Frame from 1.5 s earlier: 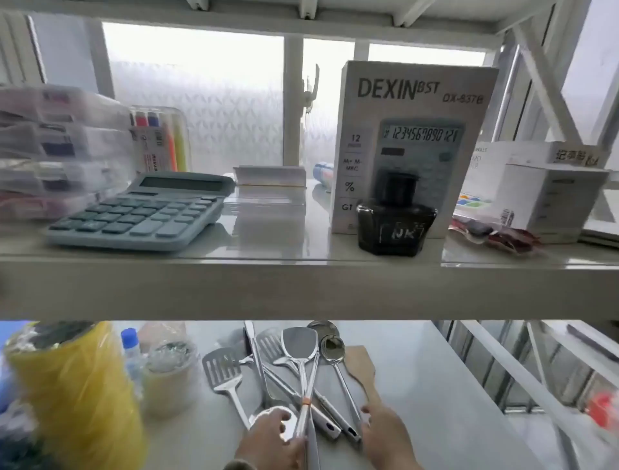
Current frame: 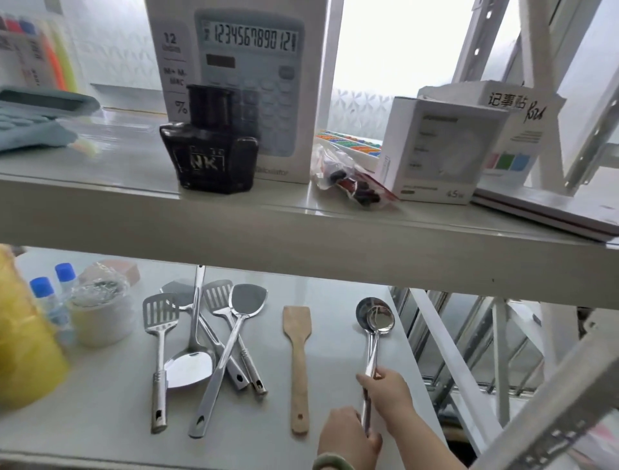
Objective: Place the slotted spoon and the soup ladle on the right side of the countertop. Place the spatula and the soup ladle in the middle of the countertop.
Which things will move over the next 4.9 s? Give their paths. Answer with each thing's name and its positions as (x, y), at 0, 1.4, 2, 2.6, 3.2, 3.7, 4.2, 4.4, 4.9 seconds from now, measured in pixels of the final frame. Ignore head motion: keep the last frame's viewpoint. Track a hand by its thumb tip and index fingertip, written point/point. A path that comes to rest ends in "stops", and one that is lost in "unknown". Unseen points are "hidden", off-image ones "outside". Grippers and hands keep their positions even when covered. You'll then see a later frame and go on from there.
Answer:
large slotted steel turner: (161, 354) (161, 354) (161, 354) (161, 354) (144, 343) (134, 364) stops
solid steel spatula: (227, 354) (227, 354) (229, 344) (249, 343) (230, 342) (247, 307) (227, 309) (223, 332) (265, 314)
solid steel spatula: (194, 329) (194, 329) (194, 329) (194, 329) (194, 329) (186, 320) (204, 349) (213, 354) (261, 322)
steel ladle with orange-trimmed handle: (369, 363) (368, 349) (360, 350) stops
small steel ladle: (372, 354) (358, 329) stops
left hand: (374, 423)/(365, 420) (299, 373)/(303, 349) (229, 375)/(215, 365) (221, 365)/(235, 357) (153, 370)/(150, 350) (140, 352)/(134, 366) (135, 308)/(136, 322) (148, 315)/(157, 318) (216, 344)/(206, 350)
right hand: (357, 379)/(365, 388) (354, 372)/(361, 359) (252, 379)/(258, 357) (241, 371)/(238, 367) (226, 373)/(232, 356) (267, 352)/(260, 345) (267, 350)/(264, 335) (275, 369)/(260, 349) (274, 367)/(270, 341)

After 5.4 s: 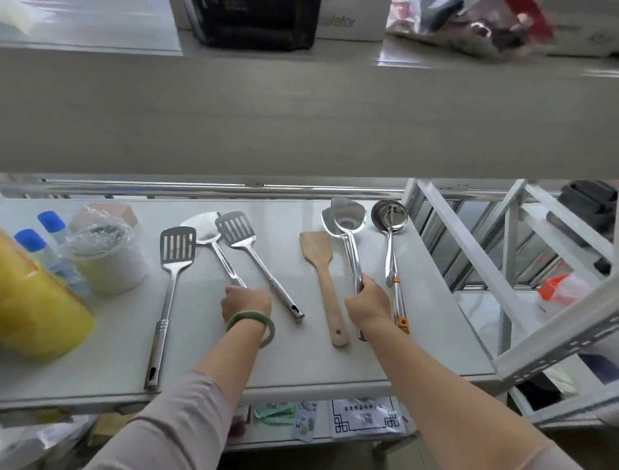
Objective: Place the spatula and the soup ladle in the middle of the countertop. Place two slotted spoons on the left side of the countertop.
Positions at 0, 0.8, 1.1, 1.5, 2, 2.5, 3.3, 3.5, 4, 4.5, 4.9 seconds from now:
large slotted steel turner: (169, 298) (169, 298) (169, 298) (169, 298) (169, 298) (169, 298) (211, 274) (273, 258) (334, 258) (338, 258) (348, 257)
slotted steel turner: (262, 266) (262, 266) (262, 266) (262, 266) (262, 266) (262, 266) (272, 270) (306, 255) (343, 263) (338, 265) (346, 266)
solid steel spatula: (355, 262) (362, 268) (366, 268) (367, 269) (333, 265) (362, 273) (362, 273) (362, 273) (362, 273) (362, 273) (368, 275)
solid steel spatula: (349, 264) (359, 275) (361, 276) (363, 274) (337, 269) (370, 274) (370, 274) (370, 274) (370, 274) (370, 274) (376, 276)
solid steel spatula: (226, 266) (258, 262) (345, 258) (362, 267) (327, 264) (354, 272) (354, 272) (354, 272) (354, 272) (354, 272) (360, 274)
wooden spatula: (326, 286) (326, 286) (326, 286) (326, 286) (326, 286) (326, 286) (326, 286) (326, 286) (326, 286) (329, 260) (336, 262)
left hand: (255, 295)/(237, 292) (301, 319)/(270, 305) (353, 308)/(340, 286) (367, 302)/(357, 287) (330, 289)/(329, 287) (218, 309)/(215, 284) (227, 292)/(222, 295) (282, 279)/(275, 276) (336, 286)/(327, 280) (357, 290)/(328, 267) (354, 287)/(339, 269)
right hand: (351, 297)/(348, 289) (359, 301)/(374, 281) (369, 299)/(377, 280) (381, 300)/(368, 288) (342, 293)/(337, 288) (298, 302)/(301, 283) (277, 308)/(283, 314) (305, 298)/(310, 301) (340, 296)/(348, 305) (387, 280)/(392, 259) (401, 292)/(390, 275)

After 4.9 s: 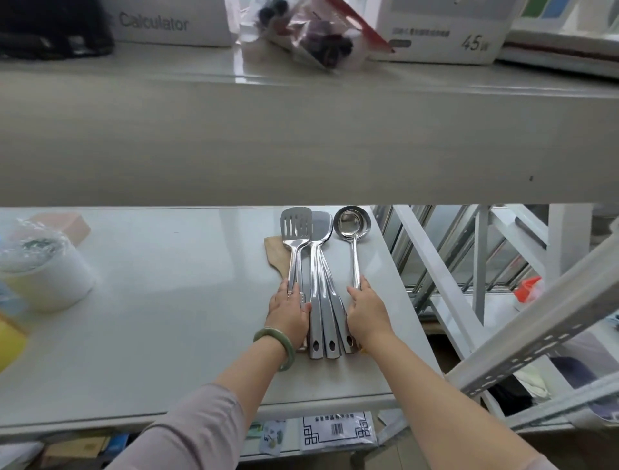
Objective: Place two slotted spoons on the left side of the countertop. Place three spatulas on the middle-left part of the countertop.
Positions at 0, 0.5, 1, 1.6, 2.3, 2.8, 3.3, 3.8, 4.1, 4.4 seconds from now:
large slotted steel turner: (292, 269) (320, 268) (322, 272) (317, 271) (241, 261) (119, 287) (109, 290) stops
slotted steel turner: (301, 276) (327, 275) (330, 275) (323, 275) (251, 267) (157, 285) stops
solid steel spatula: (324, 286) (343, 287) (344, 280) stops
solid steel spatula: (332, 287) (351, 287) stops
solid steel spatula: (315, 285) (335, 287) (338, 284) stops
steel ladle with orange-trimmed handle: (355, 271) (369, 277) (374, 280) (375, 288) stops
small steel ladle: (354, 256) (365, 261) (368, 264) stops
wooden spatula: (284, 274) (312, 275) (314, 278) (314, 286) stops
left hand: (307, 299)/(294, 280) (331, 300)/(322, 277) (331, 314)/(318, 288) (322, 319)/(316, 310) (229, 303)/(240, 303) (99, 329)/(105, 326) (84, 333)/(81, 319) (106, 323)/(97, 302) (222, 312)/(225, 290) (320, 333)/(316, 313)
right hand: (357, 303)/(348, 285) (377, 312)/(367, 289) (348, 304)/(350, 282) (333, 308)/(323, 304) (235, 307)/(231, 300) (140, 330)/(140, 326) (126, 333)/(136, 331) (134, 326)/(168, 304) (292, 294)/(298, 277) (350, 309)/(353, 297)

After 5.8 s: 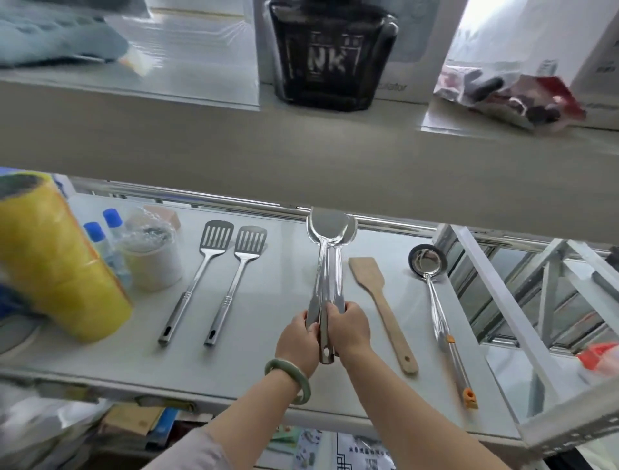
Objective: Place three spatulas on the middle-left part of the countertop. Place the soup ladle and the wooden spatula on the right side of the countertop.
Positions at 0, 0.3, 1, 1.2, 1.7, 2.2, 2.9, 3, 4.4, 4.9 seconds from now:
solid steel spatula: (326, 283) (295, 288) (292, 296) stops
solid steel spatula: (339, 281) (308, 287) (320, 298) stops
solid steel spatula: (319, 276) (274, 284) (263, 292) stops
steel ladle with orange-trimmed handle: (444, 323) (444, 323) (444, 323) (444, 323) (439, 311) (443, 320) (384, 310) (374, 313) stops
small steel ladle: (433, 297) (433, 297) (433, 297) (433, 297) (433, 295) (437, 299) (380, 287) (370, 290) (399, 306) (413, 299)
wooden spatula: (384, 311) (384, 311) (384, 311) (384, 311) (384, 311) (395, 310) (433, 315) stops
left hand: (312, 319)/(319, 314) (271, 321)/(278, 323) (255, 325)/(248, 311) (263, 322)/(255, 299) (398, 342)/(388, 316) (423, 354)/(412, 324) (380, 331)/(383, 327) (364, 334)/(371, 333) (388, 345)/(368, 315) (388, 342)/(370, 315)
right hand: (328, 301)/(325, 312) (295, 305)/(297, 313) (310, 320)/(321, 321) (336, 315)/(351, 303) (432, 327)/(442, 311) (449, 333)/(449, 334) (389, 323)/(391, 316) (376, 327)/(379, 321) (407, 337)/(409, 328) (425, 327)/(424, 329)

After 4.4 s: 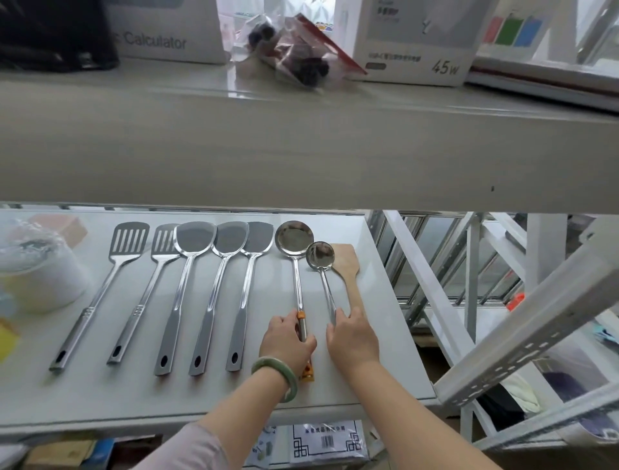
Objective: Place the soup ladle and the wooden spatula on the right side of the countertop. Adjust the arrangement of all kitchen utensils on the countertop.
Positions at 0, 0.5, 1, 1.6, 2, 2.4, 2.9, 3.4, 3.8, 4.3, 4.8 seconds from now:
slotted steel turner: (146, 289) (146, 289) (146, 289) (146, 289) (137, 293) (115, 294) (130, 291) (137, 287) stops
solid steel spatula: (214, 295) (214, 295) (214, 295) (214, 295) (214, 295) (214, 295) (214, 295) (214, 295) (214, 295) (220, 292) (228, 293)
solid steel spatula: (245, 294) (245, 294) (245, 294) (245, 294) (245, 294) (245, 294) (245, 294) (244, 289) (269, 289) stops
small steel ladle: (327, 288) (341, 279) (340, 288) stops
left hand: (312, 330)/(294, 303) (312, 327)/(296, 302) (287, 314)/(276, 289) (80, 341)/(62, 335) (79, 340)/(73, 332) (72, 331)/(62, 313) (119, 333)/(113, 321) (180, 330)/(168, 304) (189, 325)/(185, 299) (180, 327)/(167, 302) (180, 328)/(172, 299)
right hand: (332, 319)/(337, 308) (351, 306)/(352, 308) (317, 301)/(332, 278) (113, 335)/(134, 304) (102, 340)/(132, 328) (121, 322)/(146, 313) (179, 320)/(187, 328) (227, 318)/(241, 292) (254, 313)/(262, 292) (210, 321)/(223, 307) (219, 323)/(230, 318)

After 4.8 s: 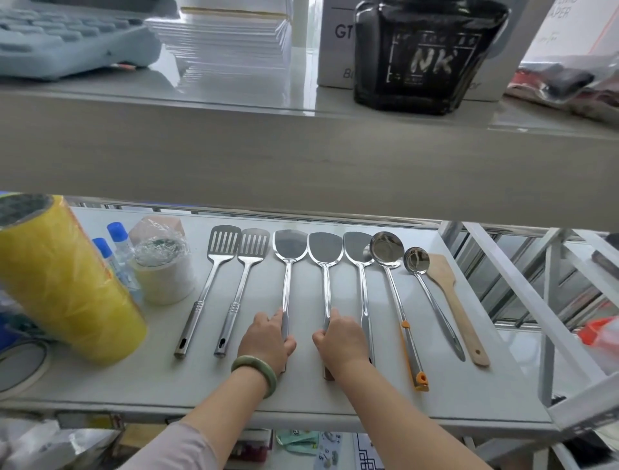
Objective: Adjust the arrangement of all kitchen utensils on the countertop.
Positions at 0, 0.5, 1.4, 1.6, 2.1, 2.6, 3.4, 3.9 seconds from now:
small steel ladle: (434, 302) (434, 302) (436, 302) (439, 303) (446, 305) (449, 309) (449, 309) (446, 304)
wooden spatula: (457, 307) (457, 307) (457, 307) (457, 307) (457, 307) (466, 314) (484, 324) (489, 325)
left hand: (291, 329)/(279, 301) (286, 328)/(275, 303) (427, 347)/(407, 315) (431, 359)/(406, 338) (437, 354)/(419, 344) (434, 352)/(416, 343) (443, 350)/(413, 323) (442, 356)/(417, 329)
right hand: (326, 327)/(333, 323) (325, 326)/(331, 321) (447, 330)/(444, 332) (454, 334)/(447, 331) (458, 337)/(456, 339) (475, 332)/(481, 328) (486, 350)/(496, 337) (453, 338)/(452, 333)

